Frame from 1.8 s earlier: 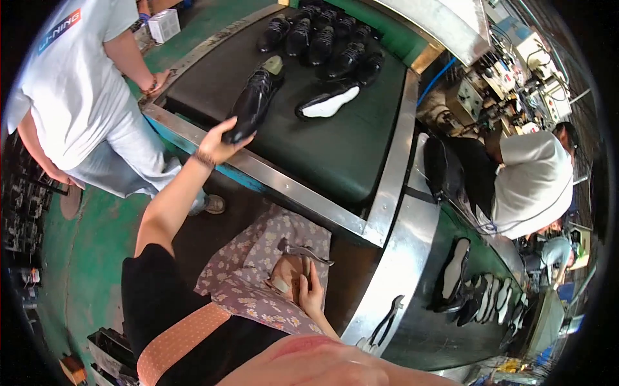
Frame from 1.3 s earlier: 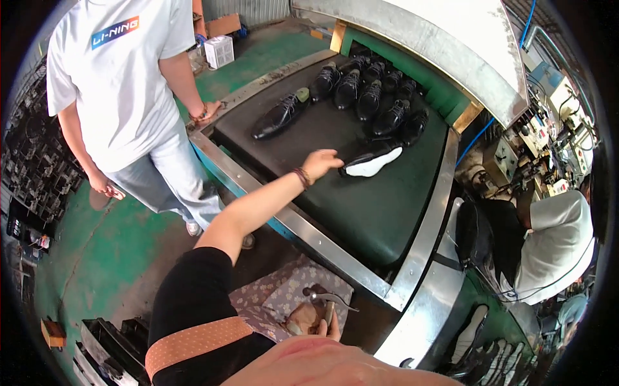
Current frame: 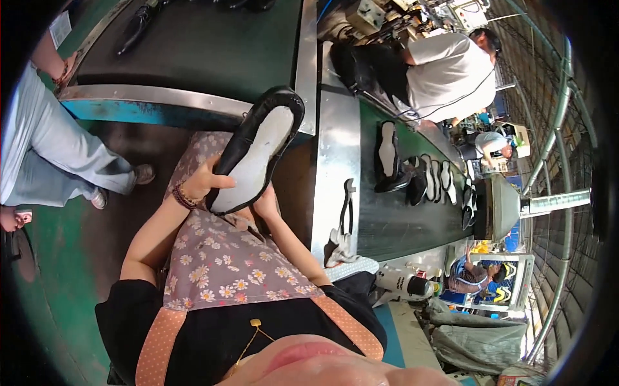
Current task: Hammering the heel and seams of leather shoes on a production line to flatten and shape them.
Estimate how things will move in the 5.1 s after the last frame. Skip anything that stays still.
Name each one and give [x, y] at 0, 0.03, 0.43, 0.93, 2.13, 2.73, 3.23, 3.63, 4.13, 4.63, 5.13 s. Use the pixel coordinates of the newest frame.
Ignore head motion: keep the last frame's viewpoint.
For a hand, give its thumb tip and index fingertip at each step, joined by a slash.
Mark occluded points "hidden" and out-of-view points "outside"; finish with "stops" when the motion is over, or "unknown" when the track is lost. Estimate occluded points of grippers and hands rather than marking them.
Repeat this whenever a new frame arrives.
metal cobbler's hammer with wooden handle: hidden hidden hidden [276, 169] [246, 178] [251, 175] [252, 172] [230, 154] [246, 166] [231, 184] [230, 176]
black leather shoe: [255, 152] [255, 152] [241, 156] [221, 160] [218, 163] [216, 170] [216, 170] [220, 164] [231, 169] [230, 161] [230, 161]
left hand: [232, 181]/[242, 154] [230, 185]/[240, 158] [208, 201]/[224, 170] [199, 196]/[193, 154] [203, 184]/[194, 144] unknown
right hand: [251, 183]/[250, 174] [251, 184]/[250, 173] [244, 182]/[246, 170] [268, 188]/[272, 179] [257, 206]/[249, 184] [252, 201]/[255, 181] [256, 197]/[260, 176] [248, 180]/[238, 156] [258, 195]/[254, 171] [250, 209]/[242, 193] [242, 202]/[233, 184]

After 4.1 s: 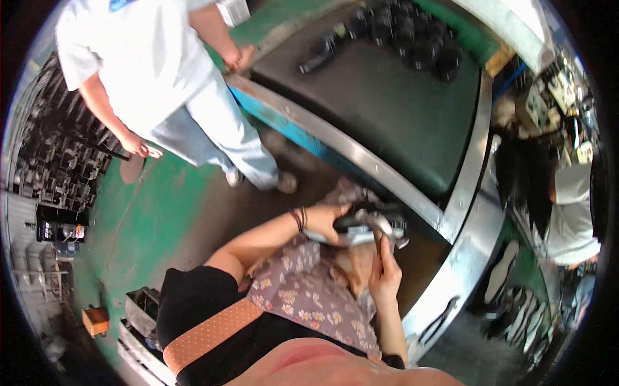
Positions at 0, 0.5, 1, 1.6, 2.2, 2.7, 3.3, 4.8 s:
metal cobbler's hammer with wooden handle: [379, 230] [359, 235] [362, 231] [361, 218] [378, 242] [405, 253] [389, 229] [383, 231]
left hand: [339, 246]/[355, 215] [337, 235]/[351, 200] [335, 235]/[348, 197] [334, 235]/[345, 205] [332, 236]/[344, 201] [330, 225]/[338, 214] [334, 229]/[348, 204] [332, 226]/[347, 201]
right hand: [375, 257]/[383, 238] [362, 264]/[363, 248] [359, 256]/[361, 239] [359, 250]/[359, 226] [371, 266]/[378, 251] [386, 275]/[407, 266] [386, 254]/[393, 234] [377, 251]/[381, 236]

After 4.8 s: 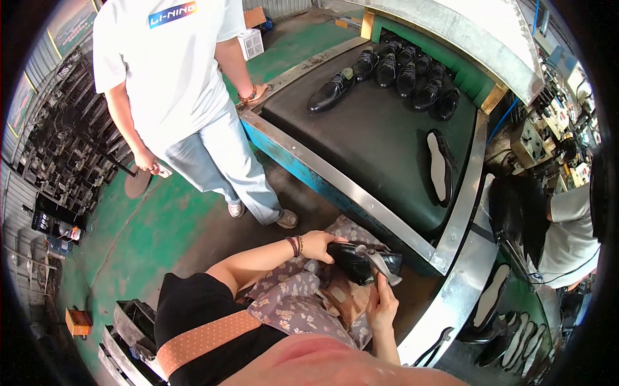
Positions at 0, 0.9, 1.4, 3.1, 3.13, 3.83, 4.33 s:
metal cobbler's hammer with wooden handle: [378, 267] [397, 271] [397, 277] [365, 288] [366, 288] [370, 284] [377, 280]
black leather shoe: [361, 262] [365, 263] [363, 262] [349, 98] stops
black leather shoe: [440, 167] [440, 167] [440, 167] [440, 167] [440, 167] [444, 164] [406, 178]
left hand: [329, 262]/[345, 240] [333, 266]/[349, 240] [332, 264]/[348, 241] [327, 114]/[325, 118] [334, 117]/[332, 120] [447, 184]/[426, 162] [386, 181]/[394, 184]
right hand: [372, 286]/[375, 272] [394, 293]/[401, 279] [390, 296]/[397, 286] [360, 304]/[368, 294] [360, 304]/[369, 294] [362, 300]/[373, 288] [369, 295]/[377, 283]

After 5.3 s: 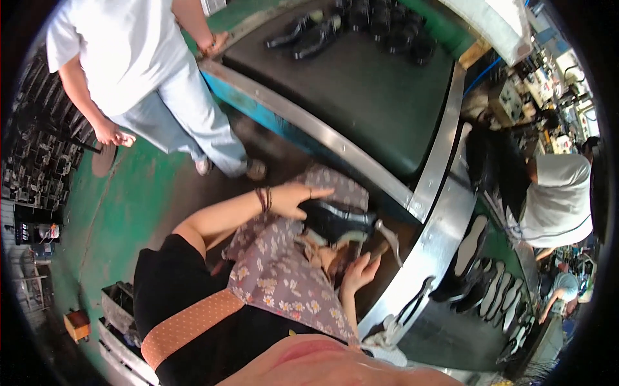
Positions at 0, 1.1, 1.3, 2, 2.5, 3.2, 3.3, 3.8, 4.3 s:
metal cobbler's hammer with wooden handle: [379, 239] [355, 218] [371, 215] [337, 211] [364, 217] [386, 217] [374, 217] [401, 224] [346, 218]
left hand: [303, 215]/[334, 194] [318, 220]/[313, 195] [319, 221]/[314, 196] [321, 225]/[310, 203] [321, 219]/[315, 196] [319, 212]/[308, 187] [320, 214]/[309, 189] [317, 212]/[307, 187] [315, 221]/[313, 195]
right hand: [367, 255]/[375, 250] [357, 242]/[362, 222] [357, 240]/[366, 220] [341, 236]/[339, 216] [361, 240]/[366, 222] [374, 238]/[382, 223] [374, 241]/[382, 224] [388, 244]/[402, 229] [351, 245]/[356, 225]

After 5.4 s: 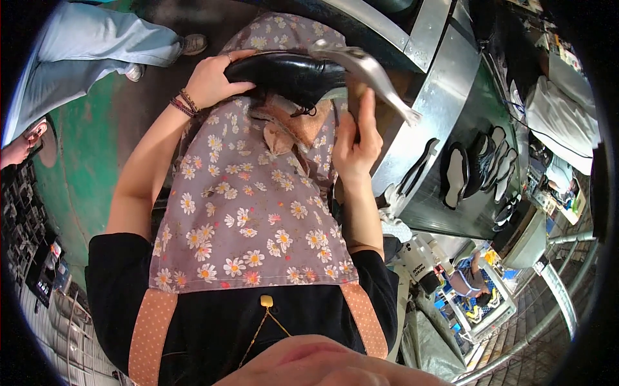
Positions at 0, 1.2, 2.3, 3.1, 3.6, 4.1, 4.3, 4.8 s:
metal cobbler's hammer with wooden handle: [360, 77] [411, 94] [333, 72] [295, 81] [275, 77] [269, 76] [300, 65] [290, 54]
black leather shoe: [288, 77] [300, 55] [304, 55] stops
left hand: [249, 84]/[253, 52] [267, 81]/[256, 45] [272, 91]/[265, 46] [261, 89]/[266, 49] [254, 99]/[268, 54] [253, 99]/[269, 54] [256, 96]/[269, 49] [269, 94]/[264, 59]
right hand: [341, 112]/[358, 87] [368, 128]/[409, 109] [329, 109]/[334, 83] [310, 122]/[306, 99] [294, 114]/[284, 84] [295, 117]/[280, 87] [316, 112]/[312, 82] [309, 103]/[304, 69]

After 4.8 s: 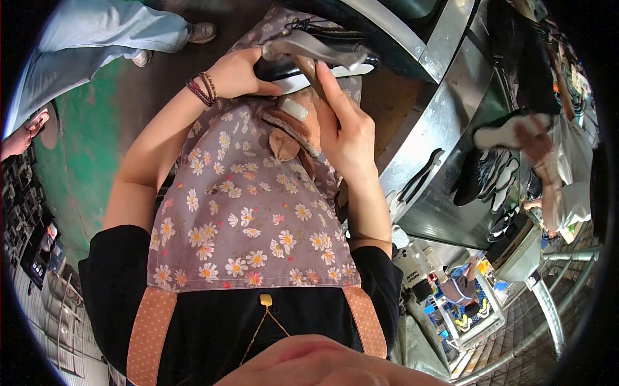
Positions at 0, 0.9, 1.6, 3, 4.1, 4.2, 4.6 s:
metal cobbler's hammer with wooden handle: [304, 54] [359, 83] [376, 64] [321, 86] [332, 73] [331, 69] [331, 76]
left hand: [278, 92]/[275, 56] [258, 87]/[263, 44] [249, 81]/[260, 44] unknown
right hand: [319, 105]/[317, 70] [351, 113]/[362, 91] [366, 97]/[381, 77] [316, 117]/[330, 96] [322, 102]/[336, 82] [322, 98]/[335, 79] [321, 99]/[318, 103]

